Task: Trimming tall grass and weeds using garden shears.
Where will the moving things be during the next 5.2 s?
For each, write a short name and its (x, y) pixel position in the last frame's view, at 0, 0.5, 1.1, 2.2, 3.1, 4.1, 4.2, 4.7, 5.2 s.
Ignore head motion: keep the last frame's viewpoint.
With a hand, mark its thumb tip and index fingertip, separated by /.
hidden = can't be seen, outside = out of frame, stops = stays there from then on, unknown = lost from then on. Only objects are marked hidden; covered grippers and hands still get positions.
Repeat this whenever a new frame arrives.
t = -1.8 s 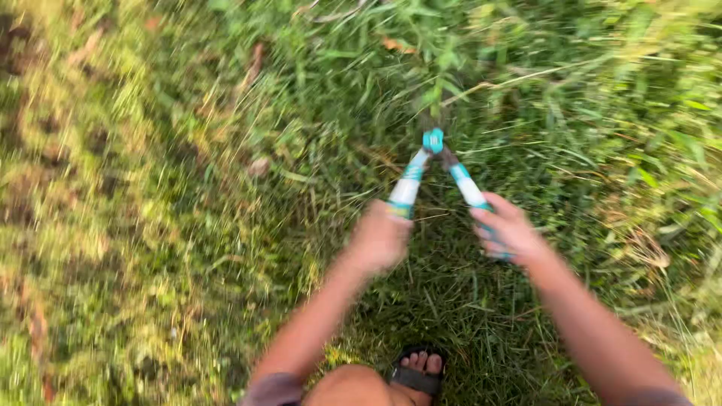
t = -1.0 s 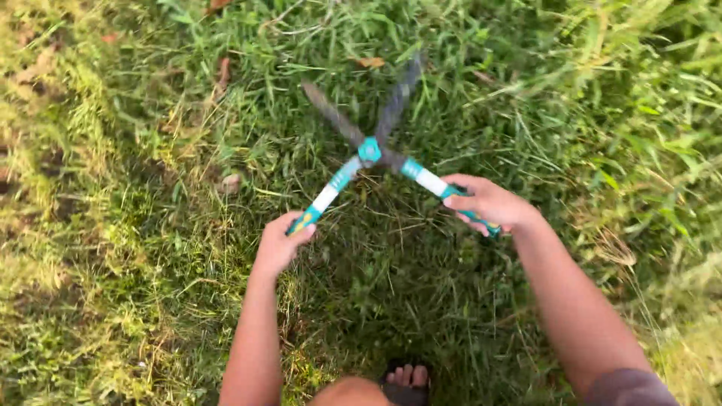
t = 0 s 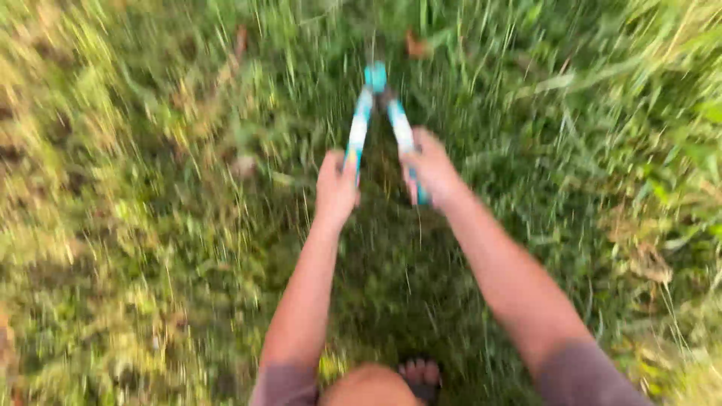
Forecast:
teal and white garden shears: (376, 81) (400, 97) (494, 143) (569, 245) (557, 161) (592, 116) (592, 116) (594, 105) (622, 212)
left hand: (351, 166)/(354, 159) (365, 178)/(367, 181) (402, 208)/(400, 193) (470, 270)/(455, 267) (491, 227)/(481, 232) (503, 125)/(492, 121) (470, 127)/(467, 127) (493, 129)/(481, 132) (526, 215)/(519, 214)
right hand: (401, 156)/(404, 143) (429, 171)/(426, 158) (538, 243)/(533, 213) (603, 348)/(588, 329) (558, 231)/(543, 232) (622, 167)/(609, 163) (646, 199)/(624, 194) (629, 179)/(615, 178) (653, 300)/(631, 283)

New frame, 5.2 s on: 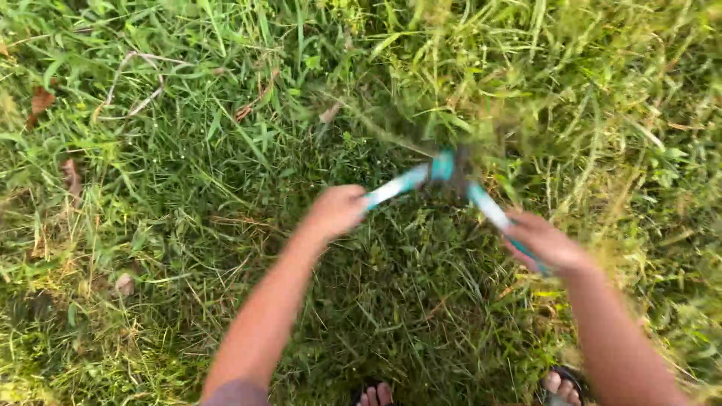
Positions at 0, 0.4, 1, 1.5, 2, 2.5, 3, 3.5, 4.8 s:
teal and white garden shears: (444, 169) (452, 167) (430, 106) (387, 102) (323, 128) (270, 193) (81, 224) (252, 113) (253, 89)
left hand: (368, 208)/(368, 209) (370, 192)/(364, 194) (406, 169)/(395, 164) (360, 174)/(355, 177) (299, 230)/(300, 231) (241, 288)/(245, 284) (159, 322)/(157, 313) (258, 191)/(268, 200) (255, 191)/(262, 194)
right hand: (506, 228)/(491, 221) (501, 230)/(499, 227) (460, 170)/(457, 176) (413, 172)/(411, 168) (372, 207)/(370, 201) (346, 231)/(341, 225) (170, 222)/(165, 218) (305, 154)/(310, 150) (344, 137)/(339, 143)

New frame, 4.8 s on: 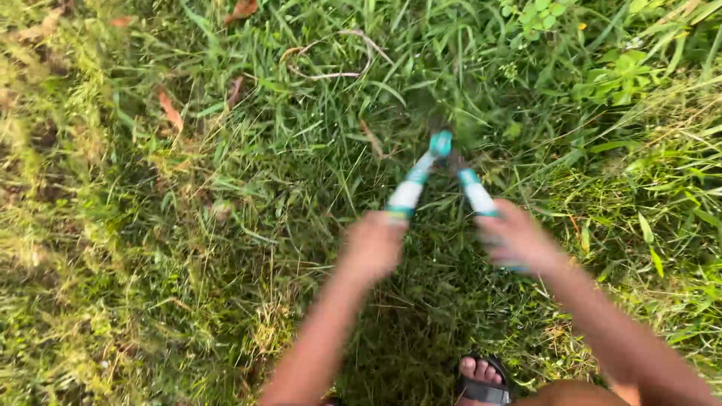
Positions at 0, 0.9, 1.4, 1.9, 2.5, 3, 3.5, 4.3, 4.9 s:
teal and white garden shears: (441, 147) (354, 87) (353, 73) (281, 163) (323, 244) (375, 246) (433, 212) (421, 153) (477, 128)
thin forked dry twig: (341, 60) (341, 60) (333, 57) (236, 98) (287, 191) (457, 160) (535, 164) stops
left hand: (385, 240)/(385, 242) (342, 171)/(337, 174) (334, 158)/(333, 165) (286, 230)/(285, 231) (279, 321)/(277, 322) (323, 326)/(316, 313) (391, 328)/(384, 314) (369, 208)/(367, 201) (463, 230)/(453, 231)
right hand: (492, 243)/(480, 239) (385, 151)/(387, 146) (377, 144)/(380, 141) (356, 194)/(349, 178) (403, 260)/(400, 258) (459, 307)/(446, 289) (476, 332)/(470, 315) (476, 208)/(471, 188) (501, 219)/(497, 205)

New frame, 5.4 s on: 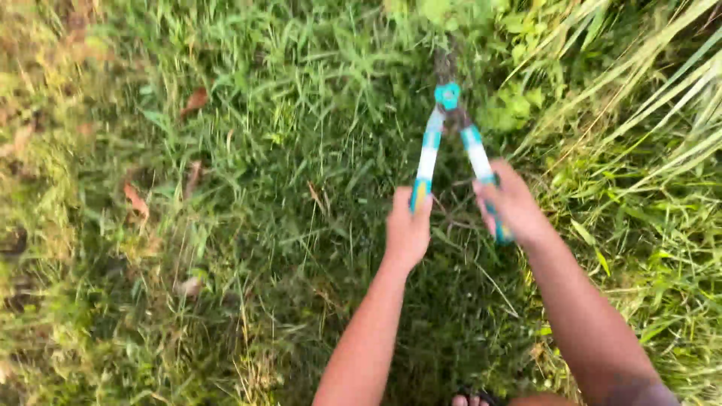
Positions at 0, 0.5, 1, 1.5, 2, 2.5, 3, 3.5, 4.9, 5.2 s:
teal and white garden shears: (448, 100) (421, 125) (493, 183) (548, 210) (582, 268) (563, 314) (443, 224) (382, 189) (251, 150) (303, 171)
left hand: (422, 189)/(410, 180) (411, 221)/(406, 221) (440, 274)/(432, 264) (472, 276)/(466, 265) (486, 307)/(475, 301) (454, 326)/(447, 312) (410, 340)/(407, 346) (329, 274)/(323, 279) (266, 221)/(268, 230) (246, 237)/(246, 233)
right hand: (480, 174)/(483, 162) (454, 206)/(453, 193) (515, 277)/(514, 262) (557, 304)/(557, 313) (605, 365)/(588, 361) outside (498, 339)/(492, 302) (457, 253)/(449, 235) (295, 193)/(296, 193) (369, 217)/(367, 212)

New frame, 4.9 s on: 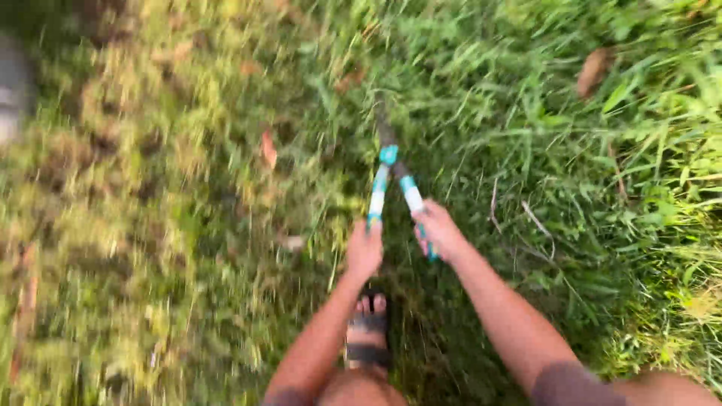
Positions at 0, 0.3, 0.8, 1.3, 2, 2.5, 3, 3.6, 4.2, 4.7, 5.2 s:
teal and white garden shears: (388, 159) (428, 197) (483, 199) (514, 146) (530, 193) (581, 237) (579, 225) (574, 143) (525, 132) (678, 151) (664, 147)
left hand: (375, 225)/(371, 232) (358, 234)/(353, 228) (417, 223)/(409, 215) (423, 219)/(417, 217) (435, 205)/(433, 198) (484, 214)/(483, 207) (496, 256)/(489, 247) (522, 188)/(506, 195) (462, 198)/(454, 198) (603, 201)/(589, 200) (581, 173)/(569, 171)
right hand: (415, 214)/(413, 212) (478, 264)/(473, 257) (516, 265)/(511, 258) (492, 253)/(487, 246) (545, 278)/(547, 267) (575, 319)/(574, 312) (548, 287)/(545, 284) (566, 211)/(560, 209) (513, 211)/(503, 213) (617, 220)/(610, 221) (626, 218)/(627, 216)

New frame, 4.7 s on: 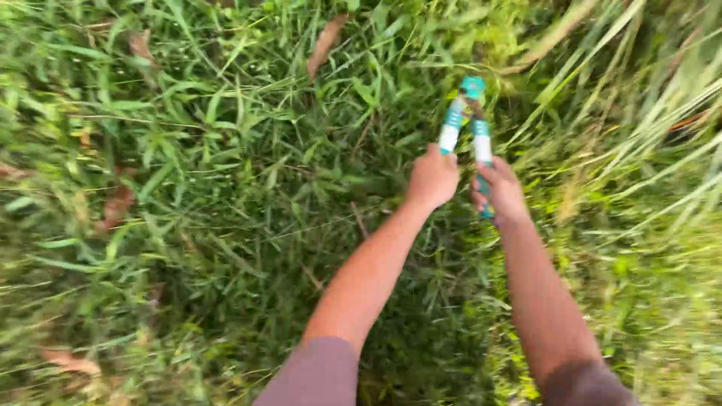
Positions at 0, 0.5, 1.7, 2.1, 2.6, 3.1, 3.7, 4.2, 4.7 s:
teal and white garden shears: (473, 91) (462, 98) (351, 167) (295, 216) (228, 239) (199, 218) (267, 287) (172, 265) (121, 242)
left hand: (450, 168)/(440, 170) (419, 161)/(409, 159) (294, 235)/(290, 229) (227, 286)/(229, 285) (187, 323)/(183, 312) (212, 297)/(213, 305) (247, 380)/(251, 378) (225, 385)/(223, 386) (165, 317)/(168, 323)
right hand: (471, 176)/(466, 177) (476, 173)/(475, 168) (405, 242)/(401, 229) (376, 260)/(369, 250) (309, 271)/(299, 259) (277, 258)/(274, 243) (352, 278)/(344, 272) (296, 319)/(282, 307) (200, 282)/(197, 269)

